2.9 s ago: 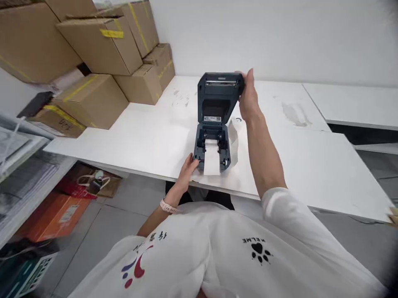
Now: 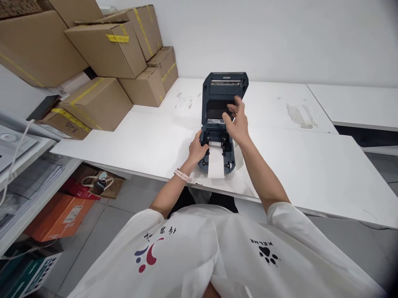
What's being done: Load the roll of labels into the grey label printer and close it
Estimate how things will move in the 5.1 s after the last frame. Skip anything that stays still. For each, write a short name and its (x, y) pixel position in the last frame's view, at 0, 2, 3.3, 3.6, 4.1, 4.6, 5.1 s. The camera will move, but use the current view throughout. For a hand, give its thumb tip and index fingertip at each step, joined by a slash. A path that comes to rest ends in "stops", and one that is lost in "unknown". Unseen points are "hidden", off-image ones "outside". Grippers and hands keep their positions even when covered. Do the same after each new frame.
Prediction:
grey label printer: (218, 132) (217, 130) (217, 130) (217, 130) (217, 130) (218, 130) (218, 145)
large wide label roll: hidden (245, 118) (216, 141) stops
left hand: (206, 146)/(203, 129) (202, 147)/(197, 127) (203, 144)/(202, 130) (204, 144)/(202, 130) (206, 143)/(202, 132) (213, 165)/(199, 146) (197, 149)/(191, 142)
right hand: (222, 113)/(231, 97) (229, 126)/(230, 116) (210, 166)/(206, 155) (209, 166)/(206, 155) (210, 167)/(207, 153) (256, 65)/(245, 65) (231, 152)/(237, 139)

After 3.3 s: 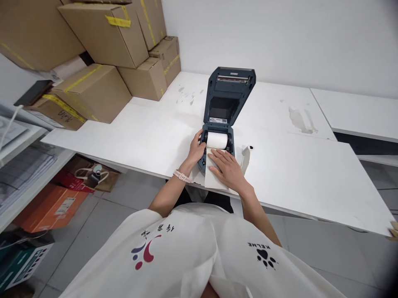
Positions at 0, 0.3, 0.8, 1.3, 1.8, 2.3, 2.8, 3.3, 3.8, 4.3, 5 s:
grey label printer: (219, 129) (219, 129) (219, 129) (220, 130) (219, 145) (218, 146) (218, 146) (217, 146) (218, 145) (221, 143) (220, 128)
left hand: (204, 143)/(203, 129) (205, 143)/(204, 128) (207, 143)/(203, 130) (214, 165)/(199, 145) (198, 148)/(192, 140) (208, 153)/(204, 144) (210, 176)/(205, 181) (199, 167)/(199, 172) (200, 155)/(199, 147) (197, 144)/(201, 135) (205, 145)/(204, 129)
right hand: (210, 166)/(207, 154) (209, 167)/(207, 155) (210, 167)/(208, 153) (266, 64)/(254, 63) (233, 153)/(240, 141) (229, 156)/(233, 145) (228, 156)/(235, 147) (220, 150)/(237, 134) (235, 155)/(237, 144) (250, 146)/(243, 134) (220, 126)/(222, 114)

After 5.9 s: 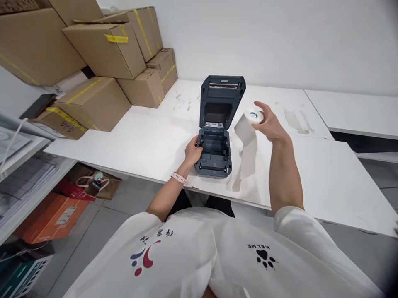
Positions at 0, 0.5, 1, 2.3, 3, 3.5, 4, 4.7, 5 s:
grey label printer: (216, 133) (216, 133) (216, 133) (216, 133) (216, 133) (216, 133) (216, 142) (215, 149) (215, 149)
small narrow label roll: (247, 151) (247, 151) (240, 142) (212, 149) stops
large wide label roll: (251, 121) (239, 129) stops
left hand: (201, 149)/(200, 134) (201, 149)/(201, 134) (201, 150)/(201, 134) (205, 149)/(201, 134) (208, 147)/(200, 133) (213, 173)/(196, 153) (212, 176)/(196, 155) (206, 160)/(202, 153) (205, 164)/(197, 156)
right hand: (245, 127)/(253, 103) (244, 135)/(250, 123) (233, 150)/(228, 141) (209, 175)/(206, 165) (214, 171)/(209, 168) (244, 127)/(243, 111) (249, 119)/(235, 109) (227, 161)/(223, 148) (227, 161)/(221, 151)

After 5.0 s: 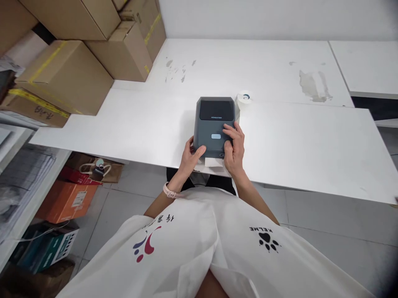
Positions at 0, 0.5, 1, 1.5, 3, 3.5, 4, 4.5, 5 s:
grey label printer: (215, 128) (214, 129) (215, 129) (214, 115) (214, 107) stops
small narrow label roll: (212, 128) (212, 128) (212, 128) (212, 128) (255, 124) (248, 122) stops
large wide label roll: (244, 100) (244, 100) (244, 100) (244, 100) (244, 100) (244, 104) (240, 101) (209, 123) (213, 123)
left hand: (205, 147)/(195, 138) (216, 162)/(213, 171) (187, 150)/(190, 163) (203, 130)/(197, 120) (196, 130)/(197, 115) stops
right hand: (229, 142)/(223, 131) (228, 143)/(219, 137) (217, 147)/(217, 139) (245, 63)/(257, 22) (249, 131)/(248, 123) (243, 112)/(247, 94) (227, 116)/(226, 100) (206, 130)/(203, 116) (209, 154)/(204, 149)

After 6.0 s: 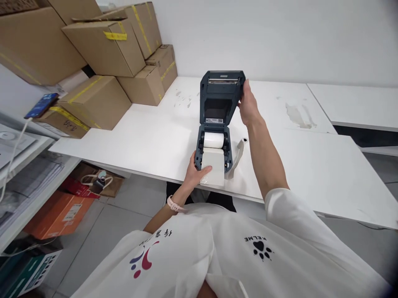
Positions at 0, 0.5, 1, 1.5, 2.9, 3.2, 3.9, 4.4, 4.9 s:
grey label printer: (216, 128) (215, 143) (215, 143) (215, 144) (215, 144) (215, 144) (215, 128) stops
large wide label roll: (214, 140) (214, 140) (214, 140) (214, 140) (214, 140) (214, 140) (214, 140) (212, 138) (250, 111)
left hand: (212, 163)/(197, 148) (198, 146)/(192, 138) (205, 151)/(194, 139) (206, 150)/(196, 138) (198, 160)/(195, 149) (194, 157)/(196, 147) (201, 145)/(200, 131) stops
right hand: (249, 80)/(235, 78) (228, 154)/(220, 142) (227, 158)/(223, 144) (228, 159)/(221, 146) (225, 160)/(230, 146) (230, 161)/(233, 146) (236, 85)/(250, 59) (210, 147)/(206, 131) (244, 123)/(246, 99)

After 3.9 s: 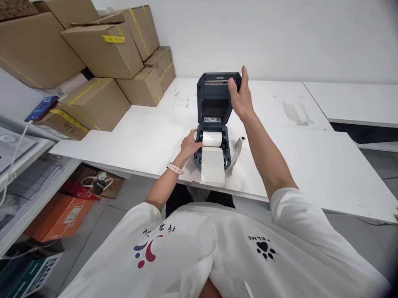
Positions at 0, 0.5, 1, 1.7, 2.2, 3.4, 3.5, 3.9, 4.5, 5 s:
grey label printer: (213, 128) (213, 127) (213, 127) (213, 127) (213, 127) (213, 127) (213, 127) (213, 127) (214, 142) (213, 143)
small narrow label roll: (242, 140) (242, 140) (242, 140) (242, 140) (223, 129) (211, 143) (211, 143) (211, 143) hidden hidden
large wide label roll: (212, 139) (211, 138) (246, 111) (235, 123) stops
left hand: (200, 145)/(199, 131) (199, 144)/(198, 130) (199, 144)/(198, 130) (199, 144)/(197, 130) (199, 144)/(198, 130) (206, 143)/(200, 130) (207, 142)/(200, 130) (211, 160)/(195, 144) (191, 150)/(190, 143) (206, 147)/(199, 137)
right hand: (232, 86)/(244, 61) (209, 146)/(204, 131) (241, 122)/(242, 99) (244, 136)/(244, 123) (224, 136)/(220, 131) (213, 165)/(207, 159) (213, 167)/(207, 159) (235, 124)/(235, 108) (235, 131)/(221, 127) (222, 149)/(216, 141)

